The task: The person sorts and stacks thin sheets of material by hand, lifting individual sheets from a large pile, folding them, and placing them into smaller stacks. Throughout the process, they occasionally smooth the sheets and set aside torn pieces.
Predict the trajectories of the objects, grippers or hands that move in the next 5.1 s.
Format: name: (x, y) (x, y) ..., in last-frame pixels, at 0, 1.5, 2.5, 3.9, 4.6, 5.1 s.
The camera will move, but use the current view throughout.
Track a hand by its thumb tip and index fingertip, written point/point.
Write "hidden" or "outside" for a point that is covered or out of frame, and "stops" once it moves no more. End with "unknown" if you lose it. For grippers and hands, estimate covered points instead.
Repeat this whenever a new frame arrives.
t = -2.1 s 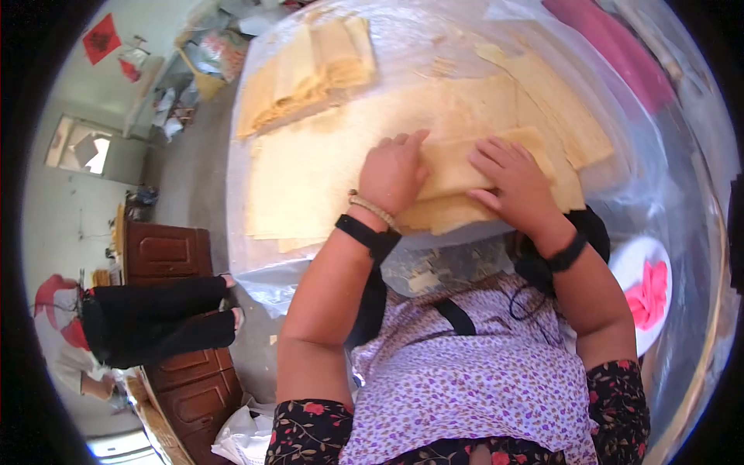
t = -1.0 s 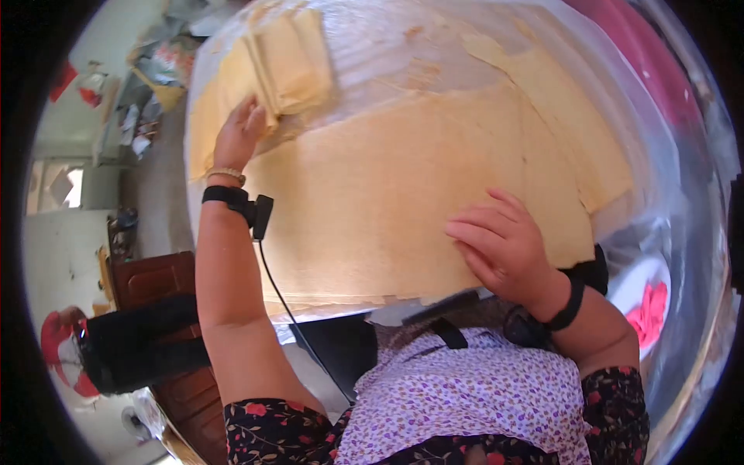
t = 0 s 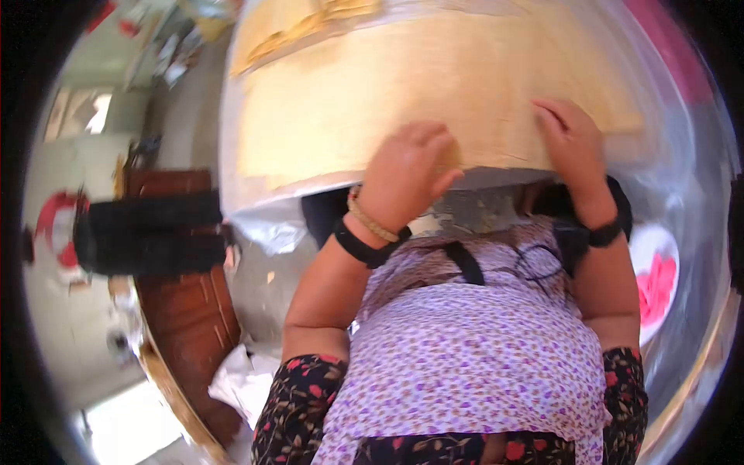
large pile of thin yellow sheets: (413, 93) (377, 107) (384, 96) (353, 105) (348, 105) (353, 101)
thin yellow sheet with a hole: hidden (353, 113) (364, 107) (330, 114) (333, 107) (329, 108)
left hand: (451, 168)/(452, 142) (244, 168)/(251, 170) (262, 171)/(260, 160) (267, 164)/(274, 162) (255, 160)/(254, 148) (254, 155)/(262, 147)
right hand: (544, 112)/(540, 103) (560, 105)/(560, 97) (539, 110)/(537, 87) (278, 169)/(276, 156) (285, 139)/(291, 136) (262, 161)/(267, 146)

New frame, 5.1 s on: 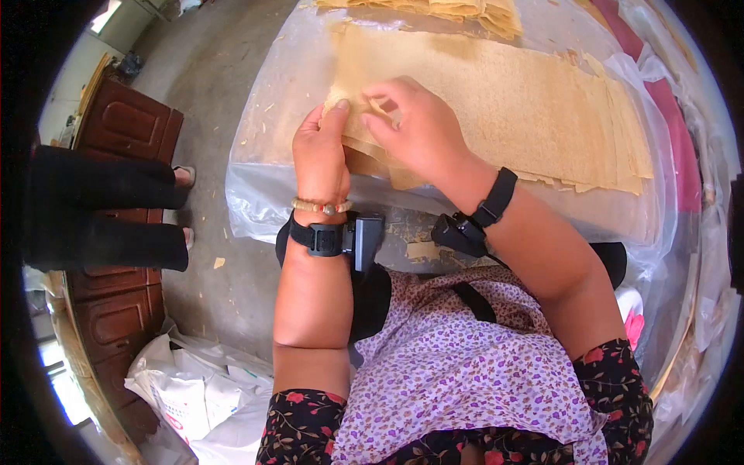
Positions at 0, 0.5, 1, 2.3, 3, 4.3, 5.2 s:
thin yellow sheet with a hole: (488, 105) (486, 103) (484, 103) (404, 95) (441, 101) (485, 118) (560, 116)
left hand: (343, 101)/(350, 97) (330, 110)/(337, 107) (354, 110)/(356, 100) (341, 75)/(344, 80) (311, 88)/(309, 96) (411, 146)/(410, 121) (433, 76)/(421, 71)
right hand: (367, 113)/(376, 99) (396, 88)/(396, 82) (383, 84)/(394, 91) (416, 62)/(432, 86) (549, 70)/(540, 89) (475, 222)/(469, 209) (561, 180)/(560, 168)

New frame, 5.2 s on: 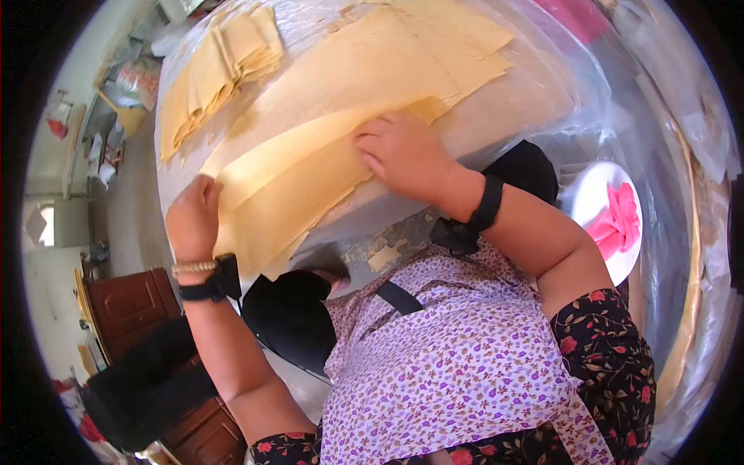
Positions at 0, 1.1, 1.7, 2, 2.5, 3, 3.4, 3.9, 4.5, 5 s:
thin yellow sheet with a hole: (325, 110) (337, 69) (314, 80) (314, 81) (238, 144) (204, 185) (206, 213) (217, 219) (232, 224) (231, 230)
torn yellow sheet scrap: hidden hidden hidden hidden hidden hidden hidden (288, 319) (328, 329) (263, 343)
left hand: (220, 188)/(214, 189) (303, 92)/(294, 96) (289, 103)/(289, 103) (308, 125)/(302, 118) (216, 158)/(224, 156) (163, 210)/(166, 202) (218, 261)/(216, 252) (284, 277)/(271, 259) (277, 290)/(285, 273) (245, 291)/(265, 282)
right hand: (370, 158)/(363, 148) (358, 90)/(349, 97) (331, 96)/(339, 109) (332, 73)/(324, 82) (301, 106)/(296, 102) (267, 174)/(251, 153) (263, 145)/(254, 141) (254, 152)/(239, 150) (245, 157)/(235, 153) (261, 173)/(250, 171)

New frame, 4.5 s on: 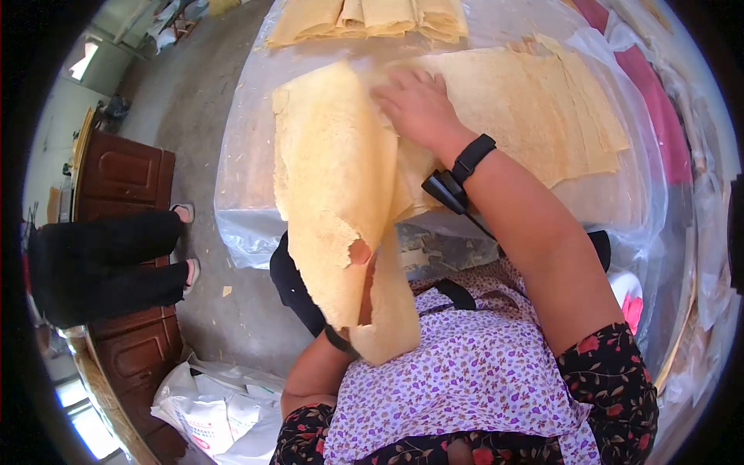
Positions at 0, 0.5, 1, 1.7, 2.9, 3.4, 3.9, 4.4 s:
thin yellow sheet with a hole: (337, 157) (338, 164) (332, 165) (305, 146) (343, 166) (348, 165) (353, 187) (374, 122)
torn yellow sheet scrap: (389, 312) (318, 302) (291, 278) (255, 242) (356, 324) (360, 324) (360, 319) (394, 258)
left hand: (356, 251)/(365, 236) (328, 237)/(349, 237) (298, 221)/(304, 212) (294, 170)/(288, 168) (400, 217)/(402, 198) (375, 183)/(386, 170) (352, 162)/(371, 151) (323, 153)/(350, 142)
right hand: (387, 103)/(376, 91) (395, 128)/(383, 118) (383, 138)/(376, 127) (371, 139)/(372, 125) (372, 112)/(362, 103) (380, 105)/(365, 106) (367, 129)/(364, 120) (433, 74)/(421, 61)

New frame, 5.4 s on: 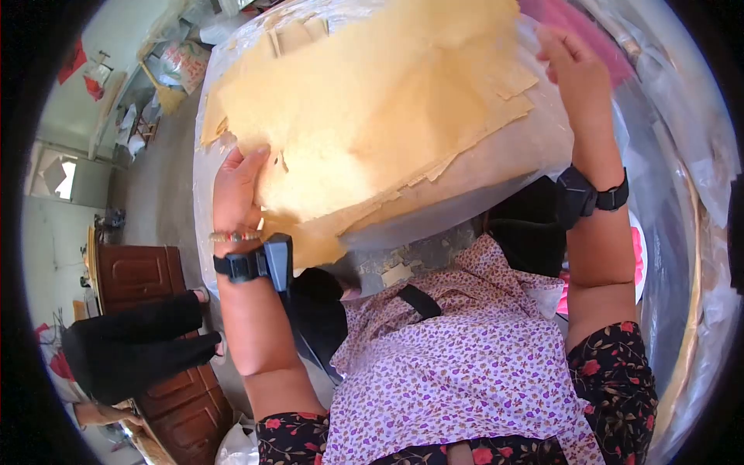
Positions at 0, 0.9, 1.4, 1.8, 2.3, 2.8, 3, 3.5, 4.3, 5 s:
thin yellow sheet with a hole: (372, 99) (322, 161) (318, 171) (321, 170) (339, 157) (361, 167) (355, 171) (348, 181) (341, 149) (367, 166)
torn yellow sheet scrap: (308, 242) (275, 278) (263, 263) (237, 269) (191, 248) (275, 237) (286, 250) (245, 257) (293, 239) (221, 169)
left hand: (263, 148)/(268, 134) (238, 198)/(235, 198) (235, 229)/(239, 228) (227, 258)/(226, 244) (153, 241)/(162, 224) (250, 221)/(252, 210) (258, 243)/(260, 231) (213, 244)/(209, 227) (276, 236)/(271, 230) (214, 149)/(192, 109)
right hand: (538, 38)/(535, 38) (365, 201)/(349, 175) (383, 192)/(366, 171) (387, 191)/(370, 170) (404, 188)/(386, 173) (453, 199)/(441, 179) (448, 205)/(443, 198) (446, 185)/(448, 179) (361, 93)/(388, 78) (449, 80)/(450, 93)

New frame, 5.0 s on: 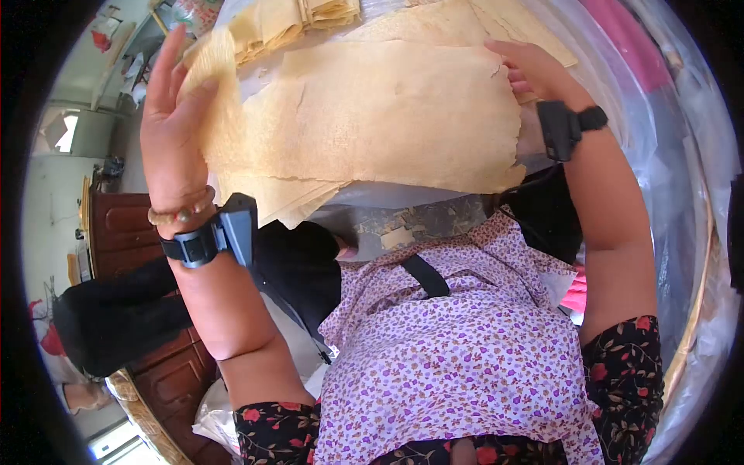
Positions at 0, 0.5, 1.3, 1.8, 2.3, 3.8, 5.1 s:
thin yellow sheet with a hole: (389, 116) (404, 120) (405, 112) (404, 94) (414, 64) (432, 123) (420, 129)
torn yellow sheet scrap: (219, 105) (352, 113) (360, 116) (360, 116) hidden hidden hidden
left hand: (212, 76)/(193, 33) (350, 120)/(346, 81) (276, 149)/(246, 148) (336, 124)/(327, 109) (409, 96)/(400, 105) (399, 214)/(379, 177) (383, 135)/(388, 97)
right hand: (487, 43)/(484, 58) (496, 143)/(496, 134) (535, 139)/(520, 123) (476, 121)/(471, 96) (432, 110)/(430, 77) (487, 154)/(468, 138) (442, 168)/(432, 119)

